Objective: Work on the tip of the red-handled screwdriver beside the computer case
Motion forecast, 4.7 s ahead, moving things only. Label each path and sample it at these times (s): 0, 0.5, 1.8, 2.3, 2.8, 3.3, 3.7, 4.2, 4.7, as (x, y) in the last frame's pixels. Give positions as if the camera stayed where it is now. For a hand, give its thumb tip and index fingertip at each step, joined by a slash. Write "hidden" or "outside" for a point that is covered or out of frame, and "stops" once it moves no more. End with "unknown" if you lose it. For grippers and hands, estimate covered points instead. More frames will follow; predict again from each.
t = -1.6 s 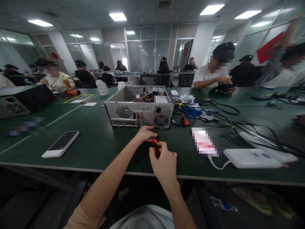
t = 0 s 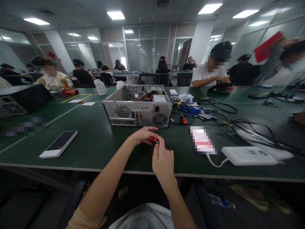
right hand: (157, 145)/(156, 137) (148, 150)/(153, 144) (150, 145)/(153, 143) (145, 145)/(155, 144) (152, 145)/(153, 146) (147, 149)/(153, 146) (154, 145)/(153, 143) (149, 148)/(155, 147) (154, 145)/(156, 148)

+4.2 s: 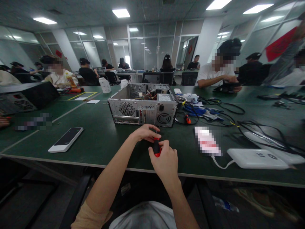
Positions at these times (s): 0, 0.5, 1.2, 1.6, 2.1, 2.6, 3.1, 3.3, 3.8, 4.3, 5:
left hand: (162, 138)/(159, 132) (161, 138)/(160, 133) (163, 138)/(158, 133) (162, 139)/(160, 132) (162, 139)/(158, 133) (163, 138)/(159, 134) (165, 138)/(160, 136) (165, 137)/(160, 134) (163, 137)/(159, 133) (164, 140)/(161, 138) (164, 137)/(161, 137)
right hand: (152, 147)/(158, 146) (157, 144)/(160, 147) (155, 146)/(159, 147) (157, 143)/(158, 150) (153, 145)/(158, 145) (154, 146)/(158, 145) (153, 146)/(158, 144) (152, 145)/(158, 144) (157, 148)/(158, 144) (157, 154)/(154, 144) (155, 148)/(159, 142)

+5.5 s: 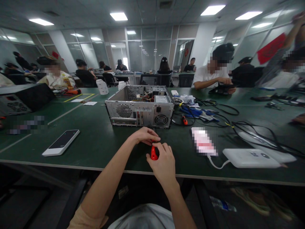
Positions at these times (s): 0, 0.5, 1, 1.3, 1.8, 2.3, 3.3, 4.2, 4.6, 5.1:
right hand: (150, 153)/(152, 147) (152, 149)/(155, 143) (152, 153)/(153, 149) (149, 147)/(154, 143) (152, 153)/(152, 145) (155, 148)/(155, 141) (155, 149)/(154, 141) (153, 156)/(153, 145) (149, 154)/(154, 143) (152, 151)/(155, 142)

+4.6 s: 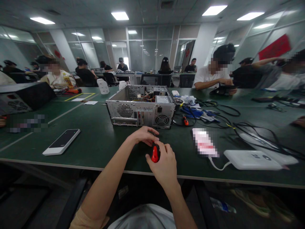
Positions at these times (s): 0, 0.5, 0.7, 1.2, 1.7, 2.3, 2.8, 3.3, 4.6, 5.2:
right hand: (150, 154)/(154, 144) (152, 151)/(155, 142) (153, 155)/(154, 144) (149, 150)/(154, 142) (153, 157)/(155, 149) (146, 156)/(148, 146) (151, 151)/(154, 141) (154, 157)/(154, 146) (151, 156)/(152, 144) (157, 160)/(151, 144)

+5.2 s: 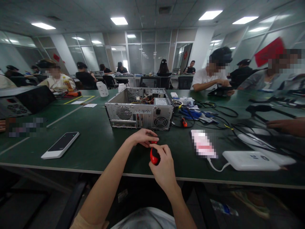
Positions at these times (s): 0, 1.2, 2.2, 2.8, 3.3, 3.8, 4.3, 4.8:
right hand: (156, 162)/(150, 146) (153, 151)/(154, 144) (150, 159)/(152, 147) (149, 156)/(151, 146) (150, 158)/(154, 150) (149, 157)/(153, 147) (151, 159)/(150, 150) (151, 154)/(150, 146)

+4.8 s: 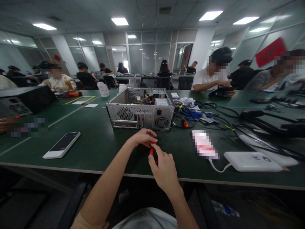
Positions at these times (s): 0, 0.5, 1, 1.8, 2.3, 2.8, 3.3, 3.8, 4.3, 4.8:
right hand: (152, 154)/(151, 146) (151, 155)/(151, 148) (149, 155)/(151, 146) (150, 160)/(150, 151) (146, 156)/(152, 146) (149, 158)/(152, 146) (149, 158)/(153, 146) (149, 156)/(152, 147) (152, 159)/(153, 149) (146, 159)/(152, 148)

